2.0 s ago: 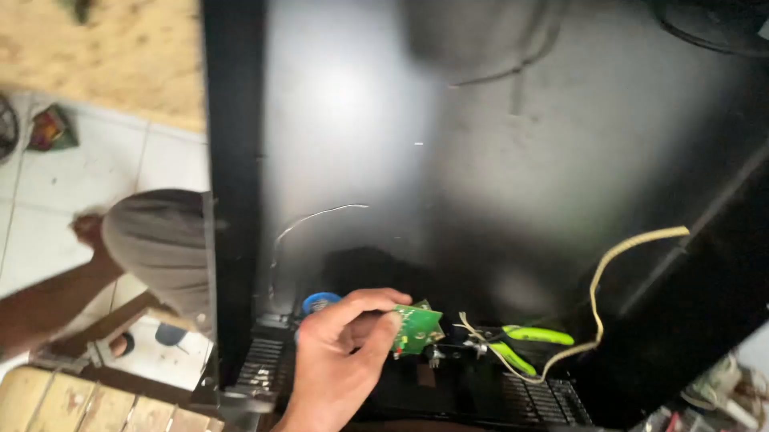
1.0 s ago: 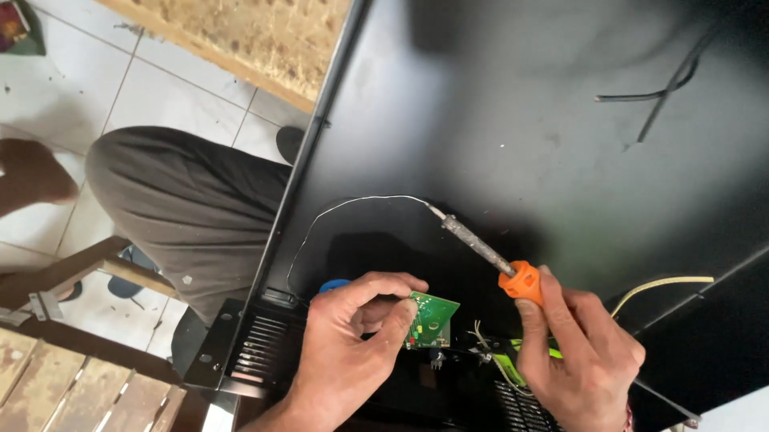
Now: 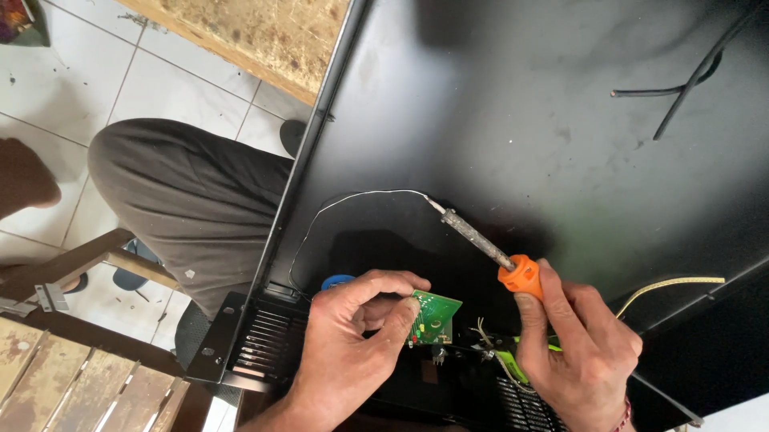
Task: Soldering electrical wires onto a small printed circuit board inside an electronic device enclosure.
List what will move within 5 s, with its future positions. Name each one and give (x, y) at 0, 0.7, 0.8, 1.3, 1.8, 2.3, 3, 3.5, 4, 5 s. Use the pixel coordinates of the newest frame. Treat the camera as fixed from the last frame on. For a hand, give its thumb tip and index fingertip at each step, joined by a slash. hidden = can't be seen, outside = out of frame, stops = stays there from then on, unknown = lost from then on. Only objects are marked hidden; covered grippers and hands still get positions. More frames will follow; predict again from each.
orange-handled soldering iron: (519, 274) (520, 274) (520, 274) (519, 272) (518, 272) (515, 272) (561, 352) (554, 345) stops
right hand: (525, 284)/(541, 266) (525, 285)/(542, 266) (525, 284)/(542, 265) (524, 282)/(542, 264) (524, 283)/(541, 263) (523, 284)/(538, 266) (572, 343)/(584, 330) (570, 336)/(575, 325) (565, 339)/(573, 324) (568, 333)/(572, 325)

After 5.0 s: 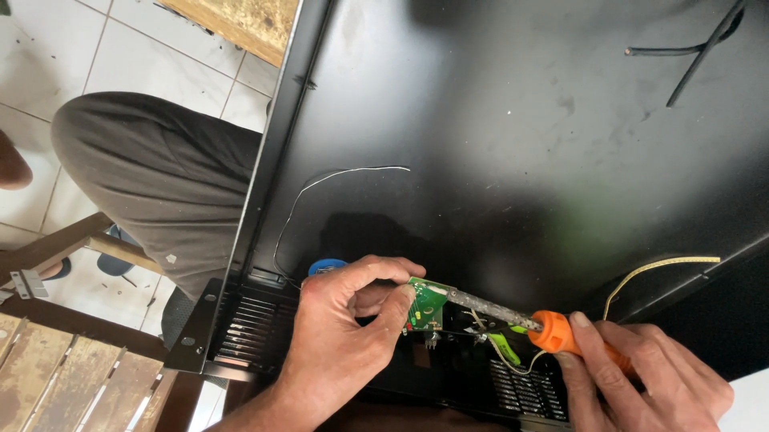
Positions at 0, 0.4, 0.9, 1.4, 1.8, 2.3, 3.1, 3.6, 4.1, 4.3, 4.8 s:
orange-handled soldering iron: (549, 330) (550, 331) (568, 340) (566, 343) (566, 343) (566, 342) (567, 341) (576, 343) stops
left hand: (409, 289)/(420, 293) (410, 290)/(421, 292) (415, 296)/(429, 299) (415, 303)/(432, 309) stops
right hand: (564, 318)/(570, 310) (565, 323)/(571, 311) (591, 336)/(591, 318) (586, 335)/(589, 322) (583, 336)/(588, 320) (584, 337)/(587, 319) (586, 337)/(588, 319) (601, 343)/(601, 329) (589, 333)/(588, 322) (589, 336)/(590, 323) (598, 342)/(596, 330)

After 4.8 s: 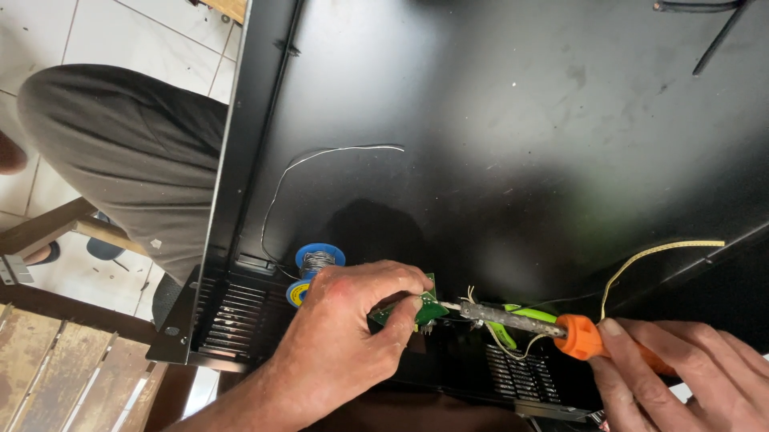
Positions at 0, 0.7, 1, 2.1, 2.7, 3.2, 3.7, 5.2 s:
small green circuit board: (427, 310) (421, 313) (400, 315) (391, 330) stops
orange-handled soldering iron: (576, 335) (575, 336) (565, 341) (527, 341) (524, 340) (523, 340) (524, 340) (529, 235)
left hand: (412, 297)/(430, 298) (406, 300)/(413, 306) (374, 303)/(372, 324) (359, 297)/(367, 323) (358, 294)/(363, 319) (358, 294)/(368, 322) (358, 291)/(364, 320) (365, 304)/(370, 327)
right hand: (602, 333)/(601, 321) (600, 338)/(601, 319) (589, 330)/(590, 323) (539, 335)/(545, 326) (540, 334)/(541, 324) (536, 334)/(541, 325) (538, 332)/(542, 327) (540, 246)/(557, 231)

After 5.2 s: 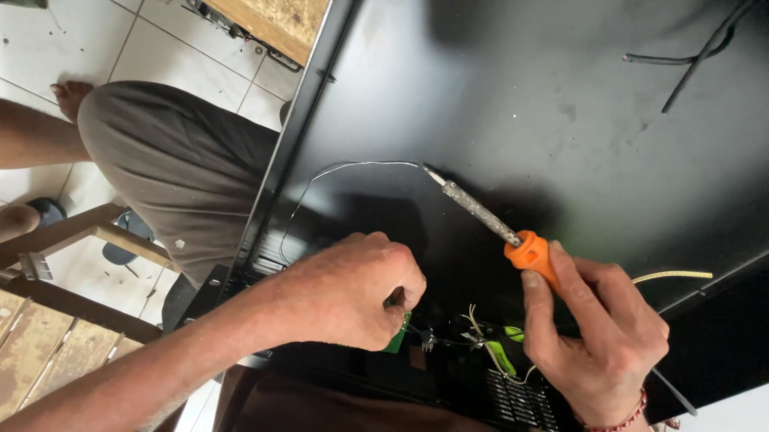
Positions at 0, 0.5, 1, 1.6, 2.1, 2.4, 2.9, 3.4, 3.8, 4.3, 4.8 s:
small green circuit board: (398, 334) (394, 332) (392, 333) (389, 332) (391, 323) stops
orange-handled soldering iron: (526, 251) (516, 247) (514, 245) (520, 265) (518, 357) (509, 351) (508, 348) (508, 347) (507, 347) (509, 347) (514, 349)
left hand: (373, 306)/(376, 326) (365, 305)/(372, 326) (366, 306)/(366, 324) (363, 304)/(362, 319) (360, 295)/(364, 319) (359, 297)/(360, 313) (358, 296)/(360, 313) stops
right hand: (537, 262)/(552, 248) (529, 259)/(539, 245) (527, 257)/(537, 242) (534, 282)/(548, 260) (520, 359)/(533, 342) (512, 346)/(524, 337) (511, 344)/(524, 335) (510, 344)/(523, 334) (509, 344)/(522, 333) (509, 344)/(524, 335) (517, 344)/(527, 334)

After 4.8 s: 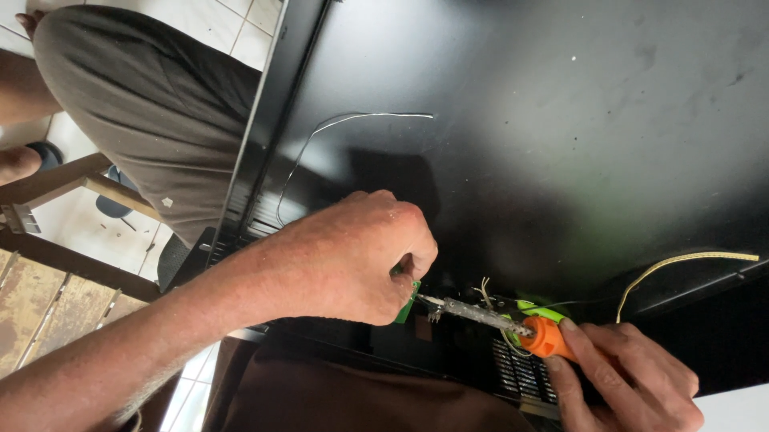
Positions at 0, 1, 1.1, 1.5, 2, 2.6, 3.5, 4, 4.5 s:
right hand: (544, 330)/(558, 321) (535, 328)/(553, 322) (533, 328)/(551, 322) (545, 327)/(555, 325) (550, 326)/(557, 324) (552, 328)/(558, 326) (547, 331)/(558, 328) (561, 331)/(567, 337) (555, 334)/(563, 334)

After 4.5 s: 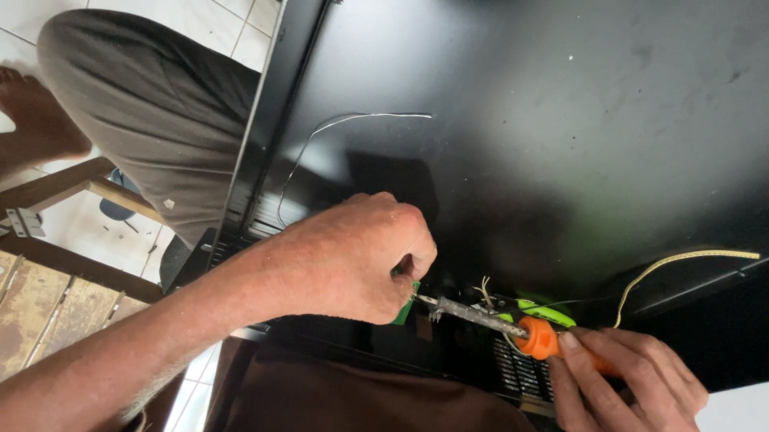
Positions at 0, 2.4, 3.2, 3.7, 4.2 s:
small green circuit board: (406, 305) (467, 292) (539, 337) (528, 341) (529, 348)
orange-handled soldering iron: (536, 337) hidden (603, 285) (600, 284) (597, 285)
left hand: (374, 275)/(375, 295) (459, 262)/(479, 275) (547, 304)/(551, 301) (527, 318)/(529, 315) (524, 310)/(534, 308)
right hand: (552, 334)/(560, 333) (684, 403)/(689, 363) (548, 315)/(550, 303) (543, 316)/(550, 308) (543, 320)/(554, 326)

